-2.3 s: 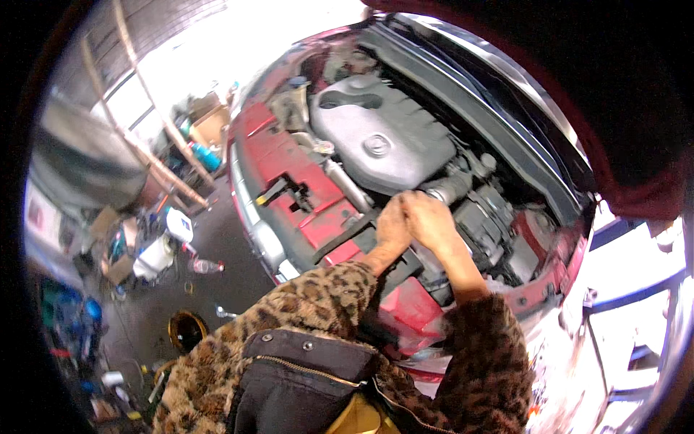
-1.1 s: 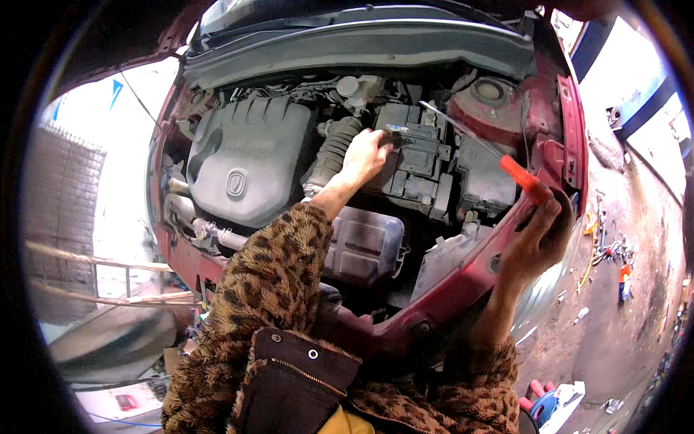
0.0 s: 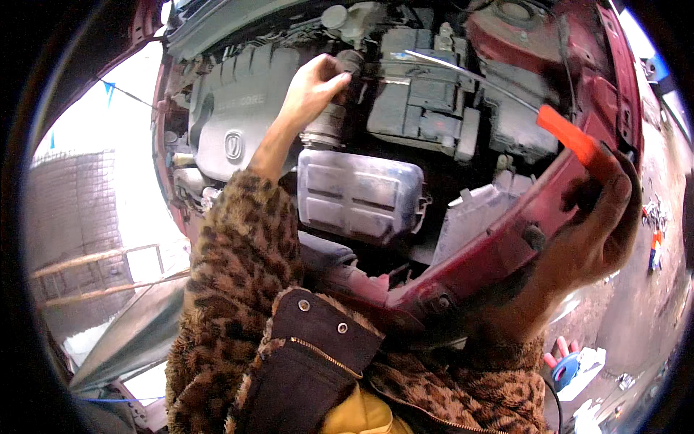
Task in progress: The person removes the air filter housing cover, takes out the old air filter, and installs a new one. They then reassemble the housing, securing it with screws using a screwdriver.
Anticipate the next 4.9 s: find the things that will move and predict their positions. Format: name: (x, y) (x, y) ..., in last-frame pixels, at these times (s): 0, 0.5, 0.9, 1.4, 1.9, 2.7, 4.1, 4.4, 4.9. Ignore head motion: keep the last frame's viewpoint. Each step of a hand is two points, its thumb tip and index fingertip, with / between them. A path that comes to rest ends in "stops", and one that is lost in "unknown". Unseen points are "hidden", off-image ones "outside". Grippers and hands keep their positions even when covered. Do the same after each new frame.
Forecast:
orange-handled screwdriver: (544, 116) (534, 133) (530, 129) (507, 106) (497, 114) (482, 111) (490, 113) (492, 115) (484, 117)
left hand: (349, 75)/(343, 76) (301, 152)/(304, 150) (316, 185)/(318, 188) (328, 168)/(330, 162) (329, 163)/(331, 155) (324, 169)/(323, 159) (326, 166)/(326, 162) (331, 168)/(333, 158) (336, 172)/(332, 158)
right hand: (626, 173)/(613, 152) (610, 173)/(599, 153) (596, 156)/(593, 138) (555, 116)/(553, 124) (551, 130)/(553, 119) (542, 121)/(542, 121) (549, 132)/(552, 123) (553, 133)/(556, 124) (546, 134)/(548, 123)

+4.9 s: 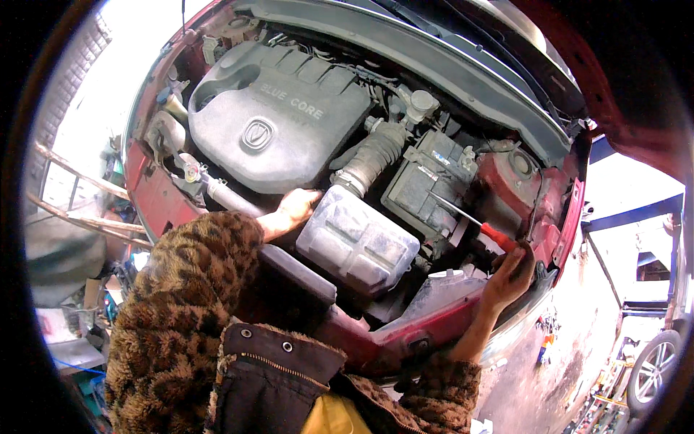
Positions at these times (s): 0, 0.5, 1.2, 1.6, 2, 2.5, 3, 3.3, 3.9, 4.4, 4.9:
orange-handled screwdriver: (485, 228) (434, 225) (310, 184) (309, 186) (310, 186) (298, 190) (303, 192) (293, 198) (321, 186) (309, 177) (355, 171)
left hand: (323, 213)/(323, 198) (325, 197)/(329, 192) (330, 198)/(335, 199) (329, 199)/(333, 201) (329, 200)/(336, 196) (329, 198)/(336, 195) (332, 196)/(335, 197) (330, 197)/(334, 197) (327, 199)/(334, 196) (337, 198)/(336, 195) (362, 185)/(354, 163)
right hand: (519, 249)/(519, 243) (486, 247)/(483, 234) (325, 176)/(340, 158) (323, 177)/(333, 158) (326, 181)/(333, 159) (311, 189)/(309, 170) (317, 195)/(309, 177) (315, 204)/(298, 186) (332, 172)/(350, 173) (311, 160)/(335, 160) (334, 156)/(354, 156)

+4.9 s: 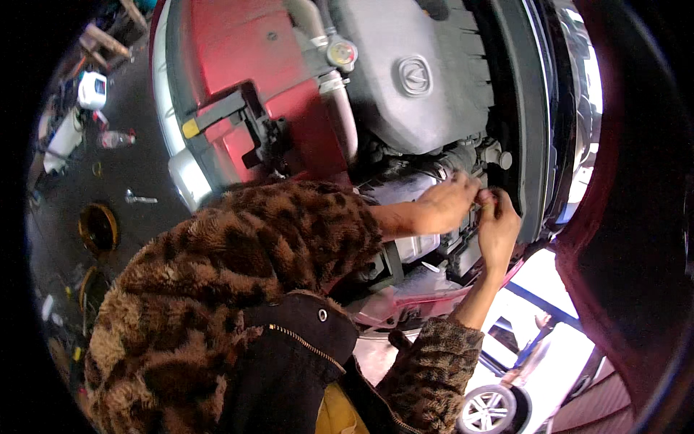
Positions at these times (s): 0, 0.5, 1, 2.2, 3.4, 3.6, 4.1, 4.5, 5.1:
right hand: (489, 190)/(489, 193) (493, 200)/(500, 206) (494, 202)/(500, 193) (497, 203)/(504, 202) (506, 189)/(505, 208) (499, 199)/(503, 203) (498, 192)/(503, 199) (505, 185)/(506, 203) (505, 187)/(509, 207)

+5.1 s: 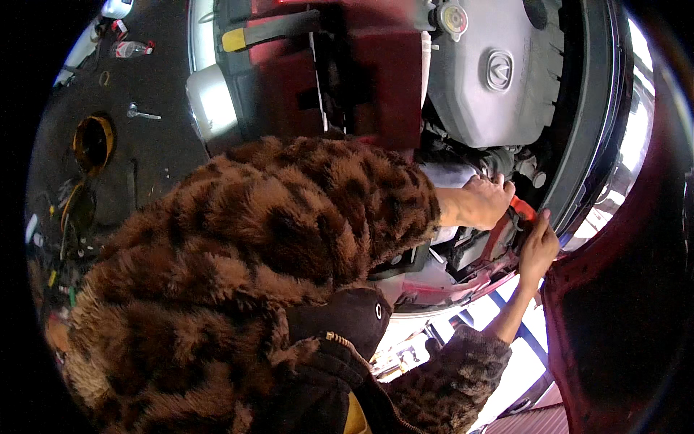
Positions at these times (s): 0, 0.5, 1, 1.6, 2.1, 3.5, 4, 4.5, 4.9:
right hand: (540, 212)/(535, 229) (536, 214)/(535, 217) (535, 213)/(535, 215) (539, 214)/(535, 215) (543, 206)/(536, 220) (533, 208)/(534, 211) (536, 208)/(536, 212) (535, 206)/(534, 210) (532, 204)/(532, 202)

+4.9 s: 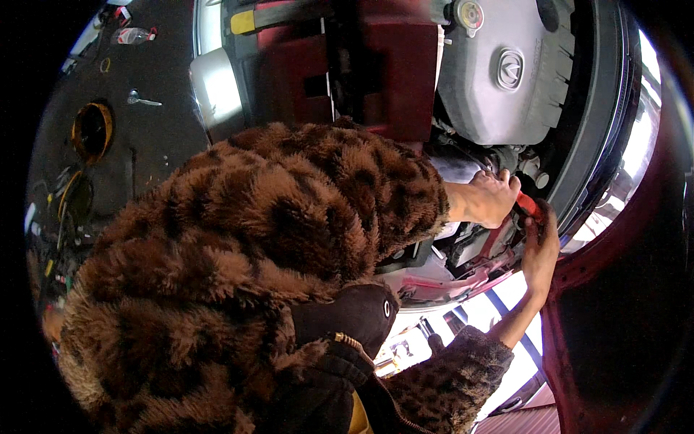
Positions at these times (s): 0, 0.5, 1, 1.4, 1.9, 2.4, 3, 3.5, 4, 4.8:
orange-handled screwdriver: (522, 199) (524, 202) (520, 205) (519, 204) (522, 199) (524, 204) (507, 183) (512, 189) (521, 160) (519, 165)
left hand: (492, 211)/(507, 181) (493, 213)/(509, 181) (489, 215)/(503, 185) (489, 213)/(504, 184) (492, 209)/(506, 179) (511, 204)/(526, 190) (524, 189)/(531, 175) (544, 194)/(529, 185) (521, 174)/(527, 165) (512, 157)/(517, 143)
right hand: (539, 207)/(538, 205) (542, 206)/(538, 215) (537, 208)/(533, 212) (537, 208)/(530, 216) (545, 208)/(538, 212) (525, 223)/(516, 219) (435, 260)/(432, 257) (404, 250)/(403, 248) (502, 250)/(524, 250) (535, 193)/(538, 189)

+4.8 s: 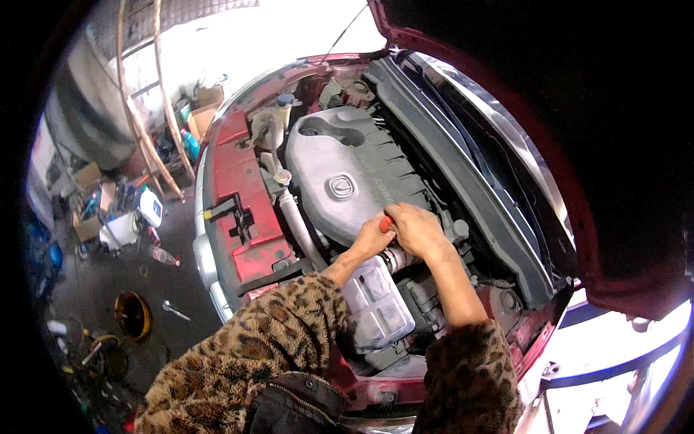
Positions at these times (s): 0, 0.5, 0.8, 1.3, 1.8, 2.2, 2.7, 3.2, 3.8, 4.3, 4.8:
orange-handled screwdriver: (385, 225) (390, 230) (394, 230) (400, 230) (408, 231) (414, 232) (414, 227) (408, 225) (413, 227) (406, 226) (408, 228)
left hand: (393, 230)/(390, 220) (396, 238)/(395, 226) (398, 236)/(396, 226) (407, 237)/(403, 227) (411, 251)/(405, 233) (414, 250)/(410, 233) (410, 244)/(407, 230) (409, 242)/(405, 229) (408, 241)/(403, 230) stops
right hand: (385, 219)/(398, 219) (390, 229)/(403, 226) (391, 225)/(403, 227) (396, 221)/(412, 225) (402, 229)/(404, 219) (402, 228)/(411, 227) (407, 216)/(421, 224) (395, 214)/(407, 216) (405, 215)/(420, 222) (394, 218)/(404, 218) (394, 215)/(405, 220)

